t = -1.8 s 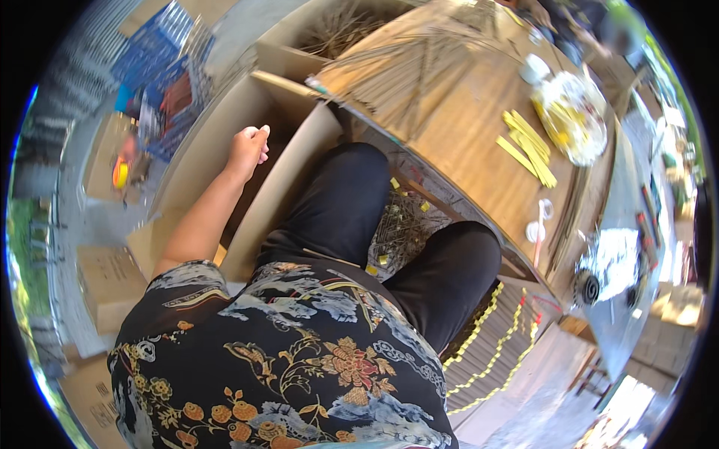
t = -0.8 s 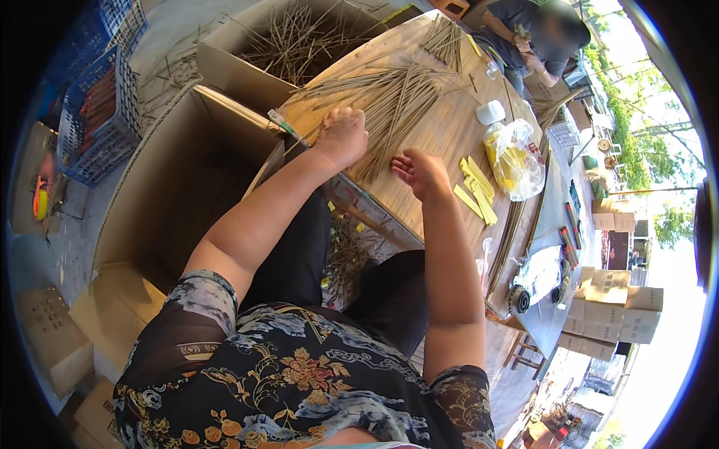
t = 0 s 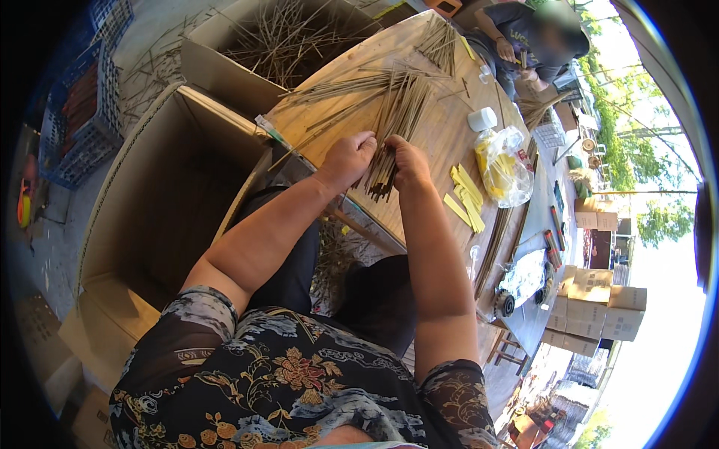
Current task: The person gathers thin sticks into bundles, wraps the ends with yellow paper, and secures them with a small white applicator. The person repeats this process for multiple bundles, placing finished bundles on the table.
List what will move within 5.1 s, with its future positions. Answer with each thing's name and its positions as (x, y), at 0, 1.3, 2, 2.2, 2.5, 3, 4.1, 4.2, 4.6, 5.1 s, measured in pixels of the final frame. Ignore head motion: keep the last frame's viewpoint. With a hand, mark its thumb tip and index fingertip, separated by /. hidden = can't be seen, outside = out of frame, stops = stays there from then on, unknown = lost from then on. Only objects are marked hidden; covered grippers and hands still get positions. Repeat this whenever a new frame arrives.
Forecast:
bundle of thin brown sticks: (395, 132) (416, 175) (445, 124) (443, 115) (436, 148) (415, 171) (409, 182) (408, 179) (404, 187) (419, 182)
left hand: (376, 145)/(373, 137) (463, 152)/(464, 146) (492, 182)/(499, 155) (495, 169)/(494, 143) (499, 155)/(496, 136) (464, 132)/(456, 136) (457, 128)/(445, 138) (456, 127)/(443, 138) (438, 88)/(440, 105) (437, 85)/(458, 103)
right hand: (387, 138)/(385, 143) (416, 233)/(411, 217) (410, 170)/(438, 145) (407, 166)/(435, 143) (408, 200)/(407, 191) (410, 212)/(409, 213) (408, 215)/(407, 221) (404, 213)/(404, 219) (404, 229)/(408, 235) (425, 228)/(425, 235)

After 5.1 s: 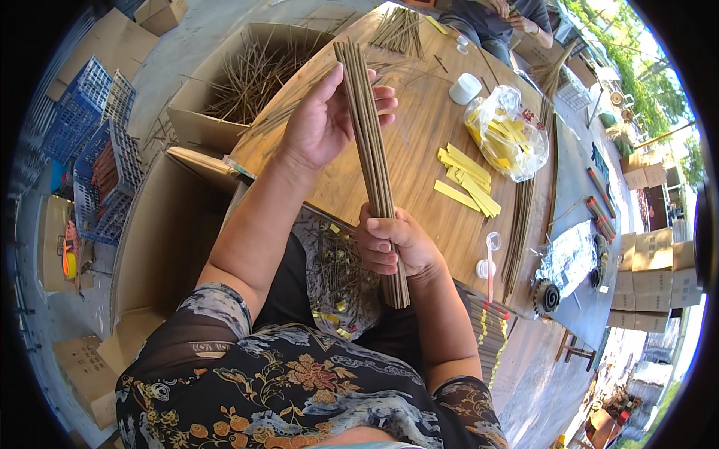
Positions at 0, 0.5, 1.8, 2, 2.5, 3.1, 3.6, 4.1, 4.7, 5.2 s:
bundle of thin brown sticks: (374, 174) (370, 173) (375, 170) (374, 169) (375, 170) (374, 167) (365, 165) (362, 166) (359, 169) (351, 170)
single thin brown stick: hidden hidden hidden hidden hidden hidden hidden hidden (352, 160) (328, 121)
left hand: (338, 68)/(376, 74) (381, 100)/(383, 98) (382, 115)/(385, 93) (380, 113)/(384, 93) (380, 111)/(381, 97) (364, 93)/(362, 69) (349, 86)/(347, 72) (351, 87)/(344, 80) (348, 89)/(339, 87) (300, 56)/(301, 54)
right hand: (372, 222)/(381, 230) (363, 221)/(369, 228) (376, 214)/(361, 211) (375, 213)/(360, 208) (386, 205)/(358, 204) (376, 212)/(361, 201) (363, 215)/(353, 207) (362, 216)/(352, 207) (356, 219)/(351, 206) (357, 228)/(349, 213)

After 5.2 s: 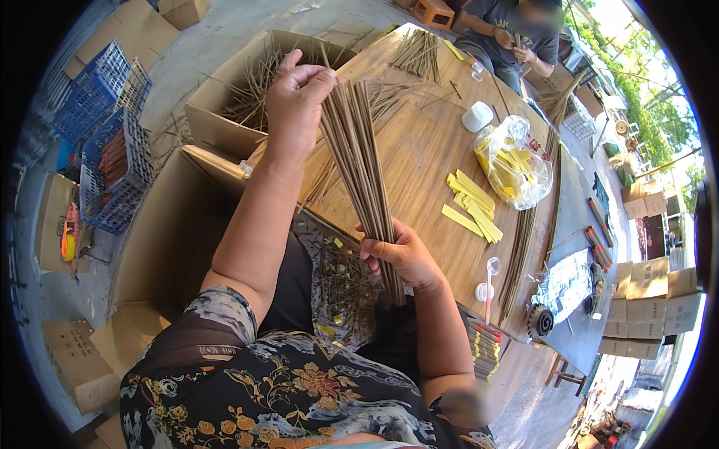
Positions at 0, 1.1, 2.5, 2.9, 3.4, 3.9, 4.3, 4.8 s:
bundle of thin brown sticks: (366, 189) (384, 186) (381, 194) (382, 198) (382, 199) (383, 202) (385, 199) (403, 163)
left hand: (330, 74)/(331, 72) (375, 114)/(374, 119) (368, 151)/(390, 138) (376, 152)/(388, 139) (367, 150)/(383, 139) (371, 149)/(384, 138) (354, 119)/(323, 84) (428, 144)/(439, 118)
right hand: (368, 245)/(361, 229) (378, 229)/(369, 214) (393, 227)/(377, 218) (388, 234)/(376, 219) (396, 233)/(374, 216) (383, 243)/(374, 228) (382, 243)/(377, 232) (384, 229)/(379, 219)

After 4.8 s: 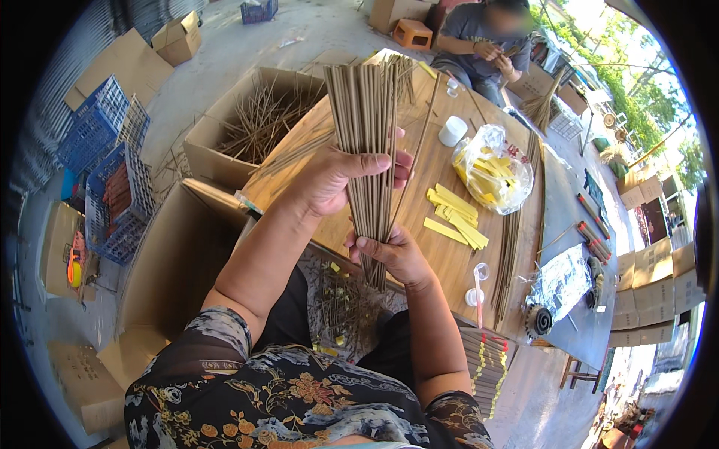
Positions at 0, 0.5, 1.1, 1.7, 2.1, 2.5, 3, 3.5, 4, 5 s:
bundle of thin brown sticks: (370, 180) (392, 169) (397, 176) (387, 187) (390, 197) (388, 197) (391, 195) (408, 190) (421, 224) (464, 249)
single thin brown stick: hidden hidden hidden hidden hidden hidden (345, 114) (428, 103) (496, 104) hidden
left hand: (384, 158)/(397, 135) (425, 156)/(436, 145) (431, 190)/(435, 171) (407, 147)/(404, 113) (404, 152)/(413, 115) (405, 149)/(410, 126) outside (140, 54)/(142, 45) (422, 110)/(443, 101) (513, 190)/(526, 206)
right hand: (361, 241)/(357, 234) (372, 230)/(361, 209) (364, 217)/(363, 204) (366, 239)/(358, 229) (370, 251)/(360, 242) (369, 247)/(360, 237) (374, 243)/(367, 231) (382, 230)/(378, 220) (384, 299)/(372, 286) (443, 350)/(428, 337)

